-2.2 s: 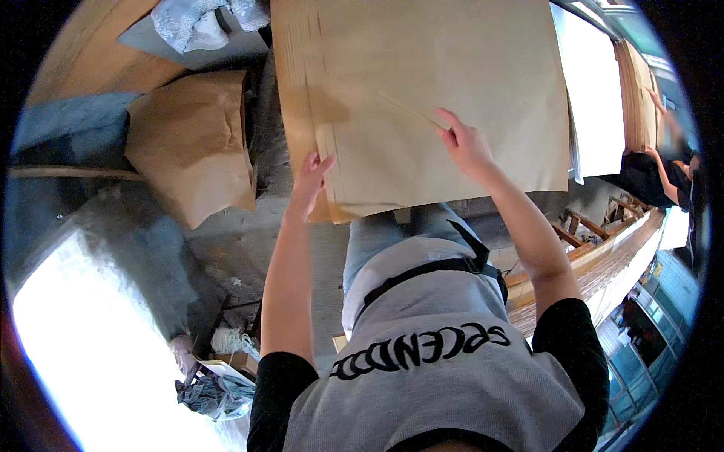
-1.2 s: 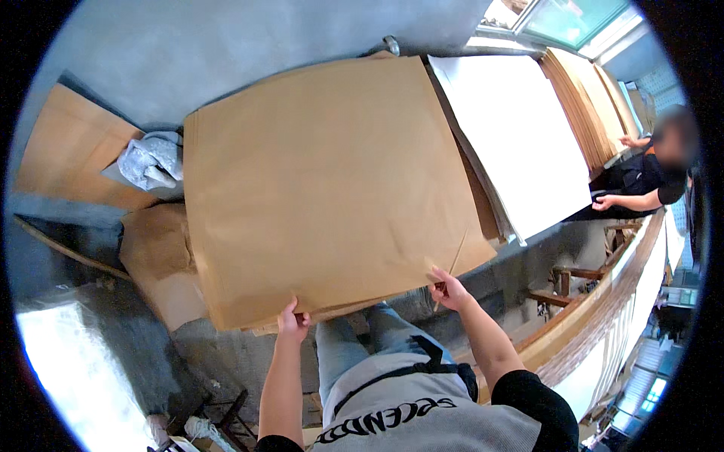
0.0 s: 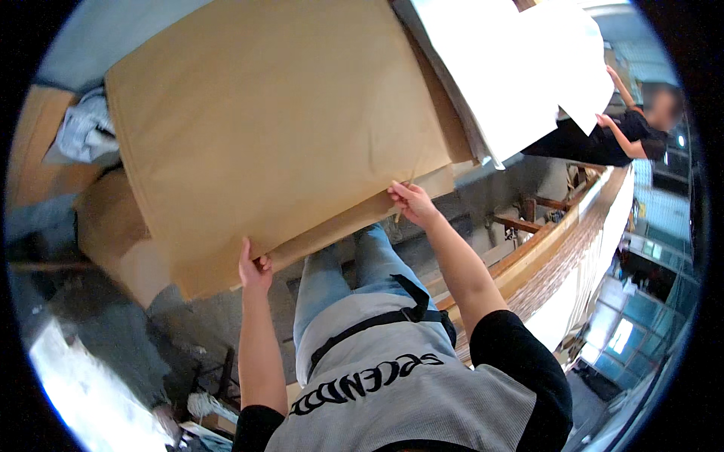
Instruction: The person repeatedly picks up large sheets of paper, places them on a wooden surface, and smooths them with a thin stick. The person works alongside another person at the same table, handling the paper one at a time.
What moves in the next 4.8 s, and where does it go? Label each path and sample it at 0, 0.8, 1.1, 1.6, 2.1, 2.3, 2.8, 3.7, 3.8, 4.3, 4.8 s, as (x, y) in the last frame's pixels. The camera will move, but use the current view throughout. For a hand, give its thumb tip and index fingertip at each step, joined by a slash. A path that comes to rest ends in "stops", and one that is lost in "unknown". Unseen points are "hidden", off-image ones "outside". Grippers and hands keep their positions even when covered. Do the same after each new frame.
thin wooden stick: (404, 198) (504, 172) (502, 171) (497, 115) (250, 233) (247, 249) (322, 248) (495, 162) (493, 157) (489, 154) (471, 172)
bunch of brown paper sheets: (283, 130) (304, 125) (301, 122) (282, 117) (193, 187) (197, 195) (185, 209) (196, 224) (196, 233) (200, 237) (181, 228)
large white paper sheet: (486, 73) (486, 73) (484, 73) (501, 66) (313, 129) (306, 136) (304, 138) (302, 134) (300, 136) (296, 137) (308, 139)
left hand: (245, 239)/(254, 242) (258, 256)/(266, 260) (260, 258)/(265, 260) (286, 244)/(290, 249) (308, 248)/(315, 249) (311, 245)/(317, 245) (323, 272)/(322, 269) (262, 283)/(268, 282) (266, 287)/(269, 287) (258, 282)/(264, 281) (269, 274)/(276, 273)
right hand: (398, 182)/(394, 188) (494, 173)/(493, 174) (496, 166)/(494, 169) (480, 127)/(474, 128) (269, 253)/(273, 250) (265, 265)/(269, 260) (343, 257)/(345, 260) (484, 160)/(483, 167) (484, 156)/(482, 163) (481, 152)/(480, 160) (481, 168)/(478, 169)

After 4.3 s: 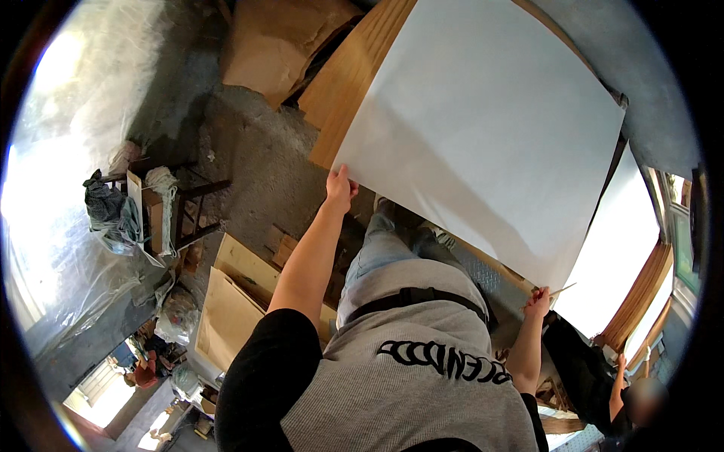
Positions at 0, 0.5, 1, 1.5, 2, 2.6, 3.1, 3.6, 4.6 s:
thin wooden stick: (552, 294) (530, 290) (505, 277) (503, 277) (539, 279) outside hidden hidden (349, 378)
bunch of brown paper sheets: (353, 90) (358, 68) (365, 54) (396, 52) (625, 124) outside outside outside (439, 438)
large white paper sheet: (486, 130) (494, 140) (503, 156) (517, 162) (549, 176) hidden hidden outside (390, 438)
left hand: (344, 165)/(348, 170) (364, 170)/(367, 176) (352, 175)/(356, 184) (338, 168)/(341, 178) (487, 63)/(466, 63) unknown
right hand: (549, 287)/(544, 290) (538, 295)/(534, 294) (499, 275)/(488, 276) (498, 274)/(487, 279) (529, 278)/(519, 280) outside unknown

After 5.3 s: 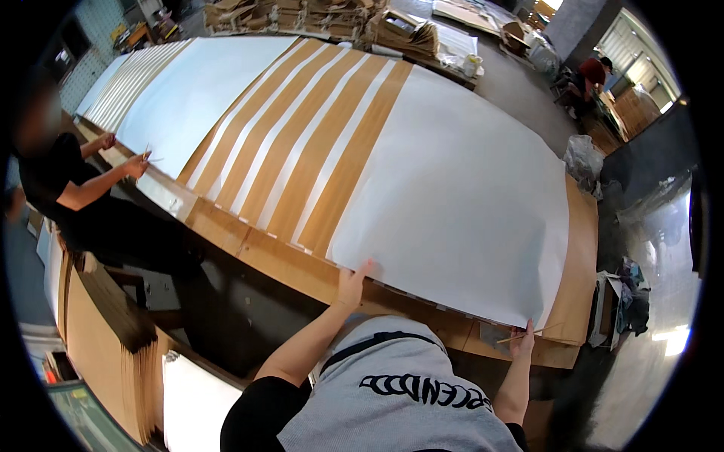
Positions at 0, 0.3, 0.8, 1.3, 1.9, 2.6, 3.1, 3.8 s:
thin wooden stick: (528, 333) (532, 333) (534, 330) (533, 330) (522, 332) (522, 332) (528, 338) (541, 309)
bunch of brown paper sheets: (354, 158) (358, 162) (356, 163) (352, 163) (341, 165) (360, 156) (383, 149) (358, 160)
large white paper sheet: (464, 198) (456, 202) (452, 200) (453, 199) (457, 218) (472, 231) (489, 231) (473, 219)
left hand: (368, 260)/(364, 251) (334, 252)/(338, 261) (333, 252)/(337, 261) (329, 254)/(336, 266) (361, 275)/(364, 270) stops
right hand: (532, 320)/(527, 318) (535, 320)/(528, 318) (535, 318)/(529, 315) (534, 318)/(528, 317) (529, 317)/(524, 314) (527, 320)/(521, 317) (524, 329)/(517, 329) (545, 314)/(545, 309)

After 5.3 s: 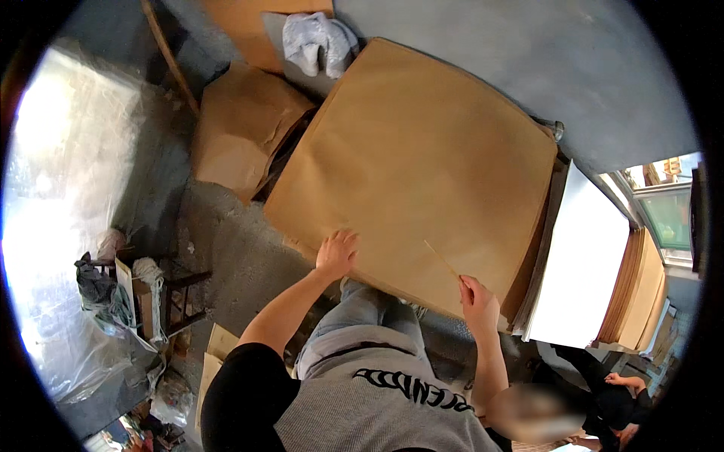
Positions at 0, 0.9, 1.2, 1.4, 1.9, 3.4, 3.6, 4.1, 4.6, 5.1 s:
thin wooden stick: (447, 263) (400, 249) (337, 153) (355, 137) (381, 139) (408, 167) (404, 167) (388, 191) (371, 190) (363, 170)
bunch of brown paper sheets: (419, 175) (420, 165) (412, 155) (415, 164) (414, 164) (421, 171) (427, 171) (419, 176) (419, 181) (428, 178)
left hand: (353, 249)/(355, 235) (312, 216)/(317, 220) (313, 242)/(318, 250) (272, 236)/(279, 239) (257, 209)/(260, 210) (292, 225)/(303, 214) (292, 238)/(304, 229) (287, 224)/(298, 219) (310, 179)/(311, 176) (315, 201)/(310, 208)
right hand: (465, 287)/(465, 281) (406, 254)/(406, 252) (355, 169)/(349, 159) (369, 152)/(367, 150) (394, 155)/(388, 145) (416, 183)/(410, 173) (408, 180)/(405, 170) (396, 210)/(393, 197) (380, 214)/(378, 201) (368, 191)/(369, 182)

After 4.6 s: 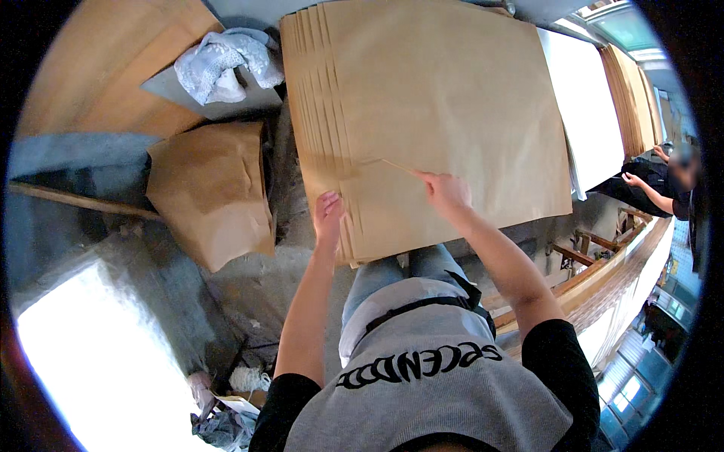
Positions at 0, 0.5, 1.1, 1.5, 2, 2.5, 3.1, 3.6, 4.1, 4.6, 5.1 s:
thin wooden stick: (407, 169) (386, 157) (458, 204) (493, 230) (511, 224) (527, 196) (526, 193) (538, 209) (441, 214) (379, 222) (445, 181)
bunch of brown paper sheets: (441, 130) (443, 121) (443, 144) (461, 141) (437, 124) (457, 136) (429, 133) (443, 144) (441, 151) (433, 159) (438, 149)
left hand: (339, 200)/(335, 196) (352, 212)/(351, 220) (381, 261)/(387, 249) (418, 223)/(422, 225) (413, 264)/(405, 259) (404, 231)/(409, 233) (406, 218)/(409, 220) (426, 232)/(428, 237) (437, 233)/(441, 237) (440, 226)/(445, 230) (434, 235)/(438, 239)
right hand: (433, 185)/(421, 174) (408, 173)/(400, 163) (467, 227)/(462, 225) (494, 231)/(487, 236) (512, 227)/(515, 220) (524, 197)/(525, 207) (520, 187)/(521, 194) (532, 201)/(534, 212) (466, 208)/(459, 203) (402, 210)/(390, 211) (467, 196)/(470, 195)

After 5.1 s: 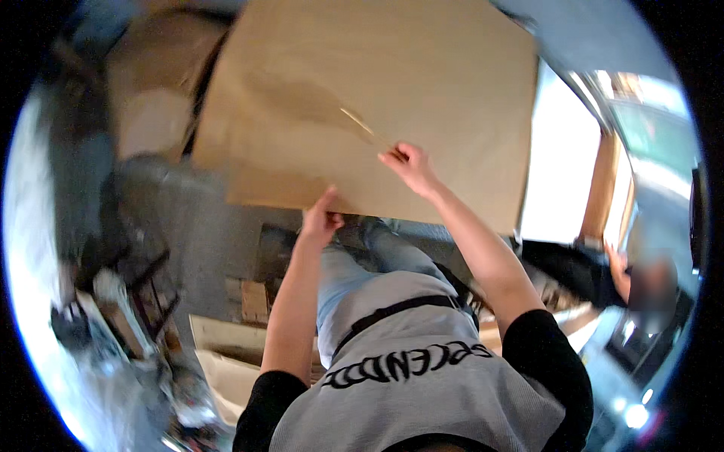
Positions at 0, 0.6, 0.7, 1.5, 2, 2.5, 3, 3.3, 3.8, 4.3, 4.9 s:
thin wooden stick: (368, 130) (481, 241) (500, 248) (531, 250) (453, 216) (302, 161) (503, 219) (504, 196) (510, 236) (509, 238) (474, 241)
bunch of brown paper sheets: (379, 102) (405, 109) (410, 110) (405, 97) (339, 46) (432, 215) (413, 213) (397, 209) (254, 109) (251, 118) (247, 97)
large white paper sheet: (562, 158) (562, 158) (562, 158) (565, 169) (478, 150) (403, 72) (403, 97) (400, 88) (408, 111) (407, 120) (403, 120)
left hand: (331, 190)/(334, 198) (306, 194)/(306, 201) (302, 194)/(302, 202) (300, 199)/(297, 205) (330, 196)/(327, 201) (322, 197)/(332, 201) (316, 200)/(316, 205) (316, 204)/(314, 210) (272, 199)/(283, 203) (266, 194)/(275, 198) (247, 206)/(252, 210)
right hand: (385, 157)/(391, 161) (475, 241)/(469, 245) (494, 244)/(488, 248) (542, 237)/(536, 237) (377, 163)/(368, 159) (312, 184)/(309, 190) (494, 210)/(487, 209) (489, 192)/(487, 197) (504, 228)/(501, 232) (504, 231)/(500, 233) (468, 238)/(461, 243)

